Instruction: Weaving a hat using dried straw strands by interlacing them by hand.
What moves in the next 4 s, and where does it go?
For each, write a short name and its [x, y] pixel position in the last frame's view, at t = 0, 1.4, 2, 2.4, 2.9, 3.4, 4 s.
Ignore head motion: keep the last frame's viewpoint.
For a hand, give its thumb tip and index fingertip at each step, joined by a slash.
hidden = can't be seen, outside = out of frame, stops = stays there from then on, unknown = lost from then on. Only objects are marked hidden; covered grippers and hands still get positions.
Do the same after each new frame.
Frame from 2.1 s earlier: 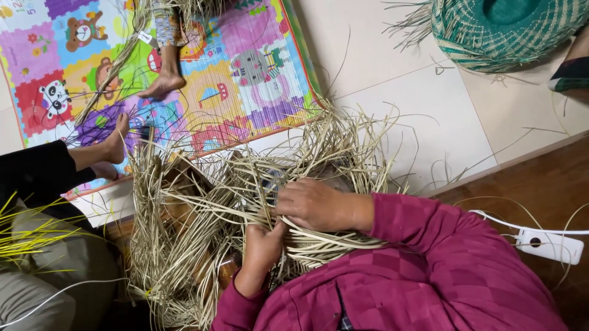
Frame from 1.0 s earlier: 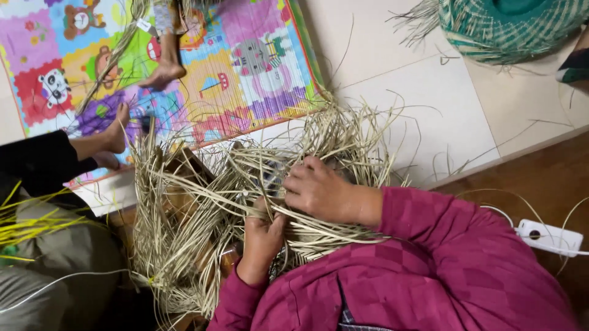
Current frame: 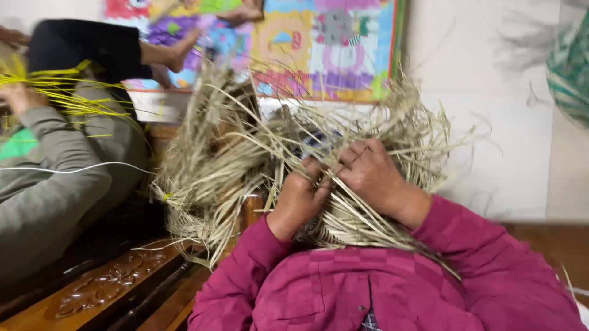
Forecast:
partly woven straw hat on round wooden form: [354, 175] [350, 159] [354, 154] [361, 156] [361, 150] stops
left hand: [328, 180]/[327, 172] [226, 108]/[235, 112] [310, 167]/[307, 166] [311, 170]/[308, 166] [317, 172]/[316, 170] stops
right hand: [330, 170]/[334, 169] [355, 196]/[341, 196] [358, 191]/[353, 185] [380, 181]/[385, 184] [349, 165]/[354, 161] [341, 170]/[353, 160] [319, 161]/[318, 159]

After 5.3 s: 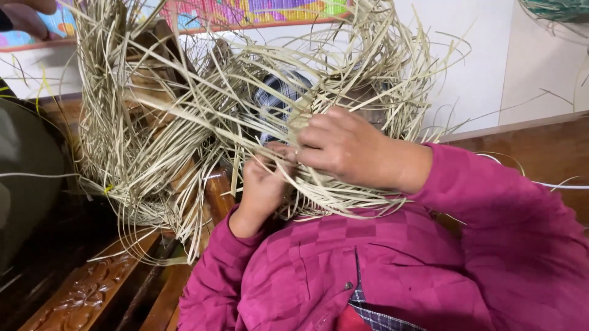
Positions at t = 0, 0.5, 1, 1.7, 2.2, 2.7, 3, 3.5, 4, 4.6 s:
partly woven straw hat on round wooden form: [350, 129] [355, 130] [351, 131] [348, 128] [343, 141] [341, 134] [345, 131] [344, 128] stops
left hand: [295, 160]/[296, 157] [294, 162]/[294, 154] [298, 156]/[296, 156] [295, 152]/[291, 152] [183, 94]/[195, 94] [287, 167]/[286, 170] [283, 167]/[283, 171] [284, 166]/[281, 172] [285, 169]/[286, 169] [280, 159]/[280, 160]
right hand: [297, 155]/[300, 153] [279, 149]/[277, 145] [301, 154]/[309, 148] [297, 168]/[293, 161] [379, 190]/[384, 193] [406, 137]/[413, 122] [315, 164]/[310, 157] [301, 155]/[295, 147] [289, 167]/[279, 163] [261, 164]/[260, 150]

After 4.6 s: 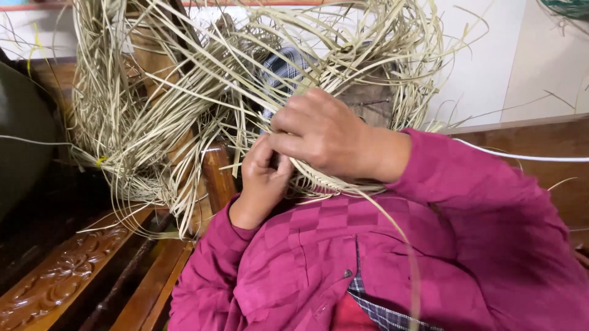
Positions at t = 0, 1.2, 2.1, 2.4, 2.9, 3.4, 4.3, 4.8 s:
partly woven straw hat on round wooden form: [354, 112] [350, 114] [353, 132] [352, 132] [363, 126] [351, 125] [342, 141] [342, 139]
left hand: [288, 146]/[288, 147] [289, 144]/[288, 150] [288, 142]/[286, 144] [293, 132]/[291, 143] [314, 118]/[305, 118] [296, 121]/[293, 120] [181, 217]/[146, 254] [345, 176]/[345, 168]
right hand: [271, 148]/[269, 134] [280, 137]/[288, 129] [292, 105]/[284, 97] [319, 159]/[333, 132] [329, 143]/[337, 125] [317, 151]/[324, 138] [322, 161]/[330, 150] [385, 182]/[381, 181]

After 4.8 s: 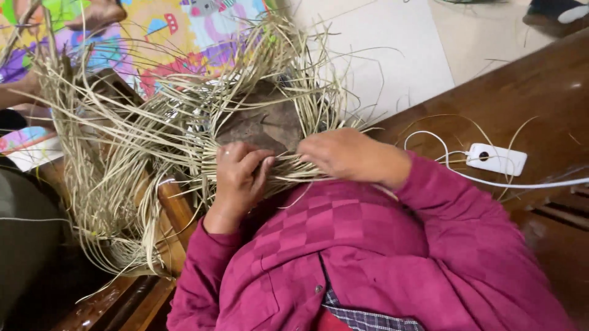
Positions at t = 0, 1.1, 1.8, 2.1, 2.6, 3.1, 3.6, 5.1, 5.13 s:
partly woven straw hat on round wooden form: [258, 129] [263, 134] [259, 132] [258, 134] [257, 137] [264, 130] [260, 133] [252, 139] [253, 140]
left hand: [271, 158]/[272, 152] [267, 152]/[260, 162] [264, 149]/[261, 158] [268, 156]/[266, 154] [263, 168]/[256, 153] [258, 173]/[254, 170] [264, 181]/[259, 190] [273, 167]/[272, 167] [274, 169]/[273, 170]
right hand: [307, 153]/[308, 155] [385, 107]/[382, 108] [358, 120]/[361, 122] [426, 43]/[419, 43] [269, 160]/[261, 151] [258, 171]/[266, 167] [260, 167]/[268, 168] [277, 158]/[284, 167] [277, 156]/[285, 166]

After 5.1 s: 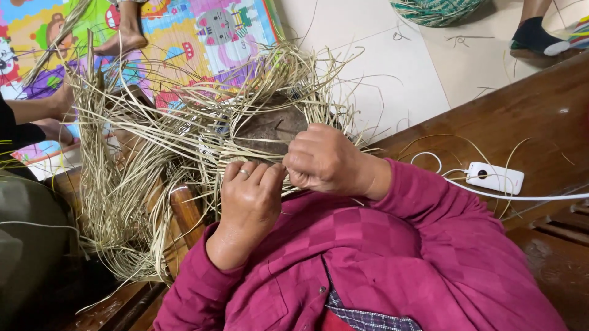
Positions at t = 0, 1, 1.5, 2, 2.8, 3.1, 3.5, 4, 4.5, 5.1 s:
single dried straw strand: hidden hidden hidden hidden hidden hidden hidden [177, 221] [123, 225] [136, 249]
left hand: [285, 168]/[283, 169] [242, 152]/[239, 146] [191, 136]/[193, 127] [84, 215]/[94, 210] [116, 189]/[128, 180] [131, 171]/[143, 171] [148, 186]/[154, 187] [199, 193]/[198, 193] [119, 260]/[111, 241] [117, 253]/[119, 223]
right hand: [289, 155]/[295, 165] [275, 129]/[265, 129] [322, 146]/[320, 152] [434, 186]/[441, 201] [369, 181]/[371, 188] [353, 173]/[350, 174] [329, 99]/[328, 101] [180, 219]/[173, 203] [176, 198]/[175, 206] [219, 222]/[216, 223]

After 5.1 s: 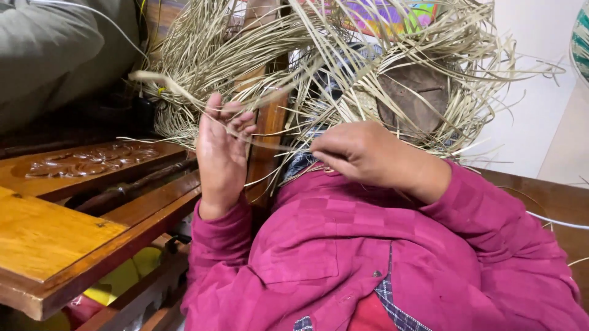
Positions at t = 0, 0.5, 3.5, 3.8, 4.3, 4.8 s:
single dried straw strand: [230, 129] [233, 130] [254, 97] [417, 129] [436, 143] [358, 159]
left hand: [214, 121]/[216, 91] [182, 113]/[219, 108] [322, 93]/[325, 99] [407, 133]/[411, 133] [394, 175]/[408, 176] [272, 226]/[283, 240]
right hand: [321, 155]/[316, 153] [330, 156]/[322, 156] outside/[583, 110] [425, 125]/[426, 113] [492, 90]/[471, 102] [561, 91]/[546, 94]

